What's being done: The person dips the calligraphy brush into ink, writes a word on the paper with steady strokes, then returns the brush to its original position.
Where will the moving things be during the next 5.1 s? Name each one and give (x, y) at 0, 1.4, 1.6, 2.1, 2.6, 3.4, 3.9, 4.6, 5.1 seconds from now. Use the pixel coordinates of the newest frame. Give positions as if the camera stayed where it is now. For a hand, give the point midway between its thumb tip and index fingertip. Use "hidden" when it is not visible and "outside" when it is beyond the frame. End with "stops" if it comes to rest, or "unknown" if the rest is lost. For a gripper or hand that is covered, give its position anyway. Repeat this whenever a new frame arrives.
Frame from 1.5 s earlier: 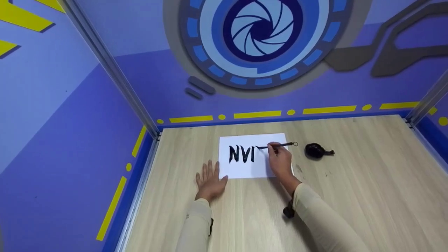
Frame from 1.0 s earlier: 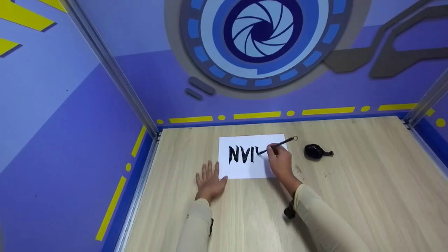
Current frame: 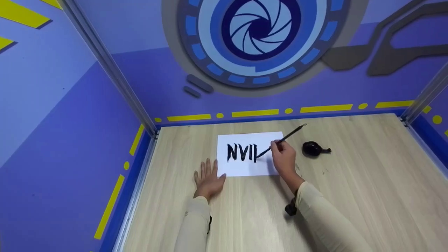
black calligraphy brush: (279, 141) (277, 142) (277, 143) (272, 145) (273, 146) (272, 156) (276, 150) (280, 149) (283, 148)
right hand: (274, 146) (270, 144) (269, 144) (267, 146) (268, 148) (266, 159) (267, 152) (275, 150) (278, 148)

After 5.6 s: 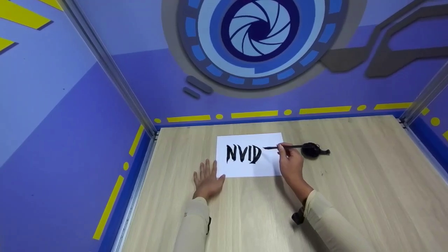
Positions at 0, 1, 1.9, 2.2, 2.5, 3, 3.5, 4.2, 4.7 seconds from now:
black calligraphy brush: (284, 147) (284, 146) (283, 145) (283, 146) (283, 146) (282, 144) (284, 142) (288, 140) (296, 141)

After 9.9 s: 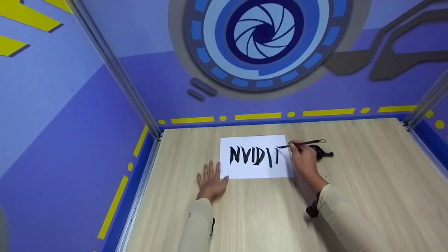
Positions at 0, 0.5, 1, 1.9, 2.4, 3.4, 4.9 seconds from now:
black calligraphy brush: (300, 144) (298, 145) (297, 145) (299, 144) (303, 143) (302, 148) (298, 156)
right hand: (291, 145) (291, 147) (291, 148) (295, 151) (296, 148) (294, 151) (291, 158)

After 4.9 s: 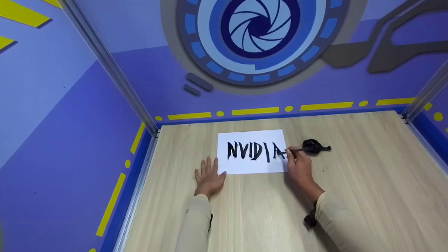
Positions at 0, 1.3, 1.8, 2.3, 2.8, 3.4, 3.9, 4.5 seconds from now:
black calligraphy brush: (295, 150) (329, 142) (337, 141) (339, 140) (333, 140) (330, 142) (326, 143) (324, 145)
right hand: (289, 153) (320, 145) (333, 146) (337, 143) (332, 143) (329, 143) (325, 145) (326, 145)

